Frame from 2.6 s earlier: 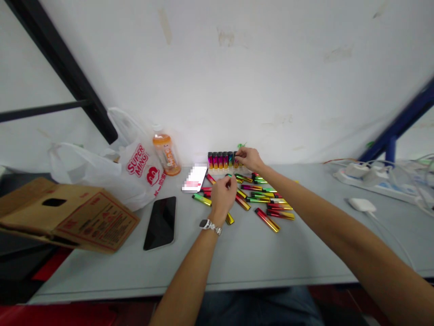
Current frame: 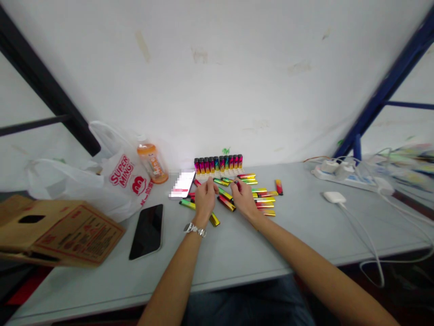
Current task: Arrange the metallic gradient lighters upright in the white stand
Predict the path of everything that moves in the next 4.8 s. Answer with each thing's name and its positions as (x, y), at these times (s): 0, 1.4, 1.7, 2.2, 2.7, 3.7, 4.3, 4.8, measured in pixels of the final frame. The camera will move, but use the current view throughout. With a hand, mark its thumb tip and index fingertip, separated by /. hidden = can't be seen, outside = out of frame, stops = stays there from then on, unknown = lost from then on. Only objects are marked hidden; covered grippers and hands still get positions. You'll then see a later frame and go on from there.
pink-gold gradient lighter: (239, 185) (232, 180) (218, 165) stops
green-gold gradient lighter: (225, 194) (225, 194) (225, 194) (225, 194) (225, 194) (225, 194) (212, 186) (219, 173)
left hand: (211, 177)/(217, 192) (211, 177)/(216, 192) (208, 177)/(212, 192) (205, 177)/(210, 191) (208, 178)/(213, 192) (212, 181)/(214, 193) (199, 180)/(205, 189) (205, 179)/(209, 189)
right hand: (231, 183)/(234, 191) (223, 181)/(224, 179) (218, 164)/(218, 162) (214, 163)/(213, 164) (225, 178)/(224, 175) (231, 182)/(231, 182) (213, 188)/(216, 186) (220, 175)/(228, 179)

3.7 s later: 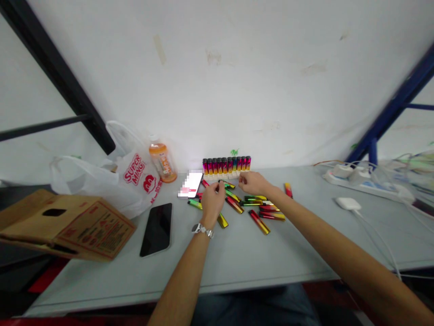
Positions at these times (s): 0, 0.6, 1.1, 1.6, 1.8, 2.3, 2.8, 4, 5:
green-gold gradient lighter: (233, 196) (221, 187) (229, 174) (246, 182) (247, 186) (244, 187) (245, 188) (246, 188) (237, 176)
left hand: (222, 181)/(224, 194) (209, 180)/(215, 190) (215, 180)/(219, 190) (224, 181)/(225, 194) (228, 182)/(228, 195) stops
right hand: (240, 183)/(241, 183) (222, 189)/(225, 187) (231, 176)/(237, 180) (247, 172)/(242, 183) (247, 175)/(245, 192) (246, 176)/(242, 194) (245, 179)/(242, 194) (246, 177)/(242, 194) (235, 172)/(234, 171)

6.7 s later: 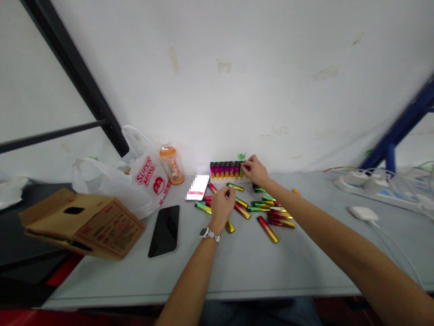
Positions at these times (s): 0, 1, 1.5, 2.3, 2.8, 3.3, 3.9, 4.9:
green-gold gradient lighter: (236, 187) (240, 181) (256, 186) (255, 188) (254, 183) (252, 171) (247, 169) (250, 168)
left hand: (233, 187)/(233, 199) (224, 183)/(229, 195) (233, 184)/(236, 197) (236, 185)/(237, 198) (236, 186)/(237, 199) (237, 187)/(236, 199) (236, 187)/(236, 200) (243, 189)/(241, 202)
right hand: (243, 167)/(241, 165) (235, 183)/(238, 184) (246, 183)/(250, 193) (246, 185)/(250, 195) (248, 181)/(247, 182) (252, 169)/(252, 167) (248, 167)/(246, 165) (266, 203)/(262, 201)

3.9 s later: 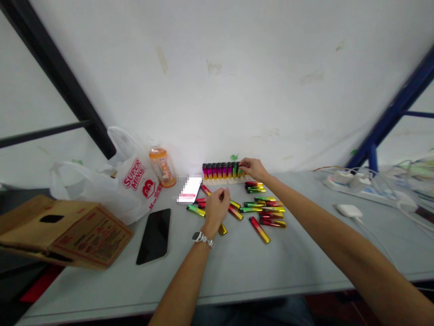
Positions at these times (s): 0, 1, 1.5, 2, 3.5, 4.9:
green-gold gradient lighter: (253, 205) (255, 201) (246, 183) (253, 184) (246, 187) (246, 170)
right hand: (241, 168)/(239, 167) (258, 204)/(254, 202) (242, 182)/(245, 183) (246, 178)/(249, 190) (239, 187)/(239, 189) (248, 171)/(245, 161)

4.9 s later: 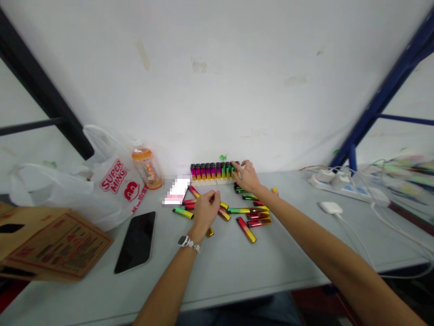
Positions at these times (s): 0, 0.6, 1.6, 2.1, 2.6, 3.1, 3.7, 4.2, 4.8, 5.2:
green-gold gradient lighter: (250, 197) (249, 197) (238, 188) (238, 190) (239, 193) (237, 184) (238, 170) stops
left hand: (219, 192)/(217, 205) (225, 194)/(222, 207) (219, 193)/(218, 206) (220, 194)/(218, 206) (220, 194)/(218, 207) (224, 195)/(223, 208) stops
right hand: (235, 172)/(233, 162) (247, 200)/(249, 198) (230, 183)/(231, 194) (230, 187)/(233, 197) (229, 188)/(232, 199) (232, 181)/(232, 181) (240, 170)/(241, 167) (239, 168)/(238, 167) (242, 174)/(237, 163) (245, 194)/(241, 191)

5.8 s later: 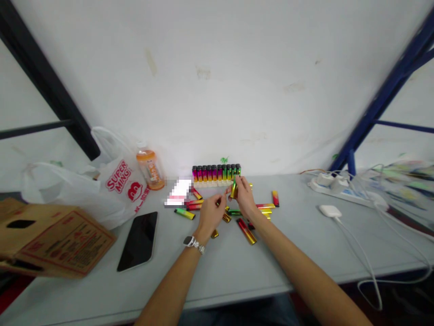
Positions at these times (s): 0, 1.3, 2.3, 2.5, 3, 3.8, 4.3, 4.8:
green-gold gradient lighter: (234, 189) (240, 195) (232, 196) (222, 195) (192, 177) stops
left hand: (226, 195)/(224, 208) (226, 195)/(222, 207) (222, 196)/(218, 209) (214, 199)/(211, 212) (206, 202)/(203, 215) stops
right hand: (236, 175)/(234, 181) (242, 183)/(237, 199) (226, 190)/(228, 193) (223, 189)/(225, 188) (193, 173)/(192, 172) (190, 173)/(188, 173) (192, 174)/(190, 175) (210, 195)/(212, 193)

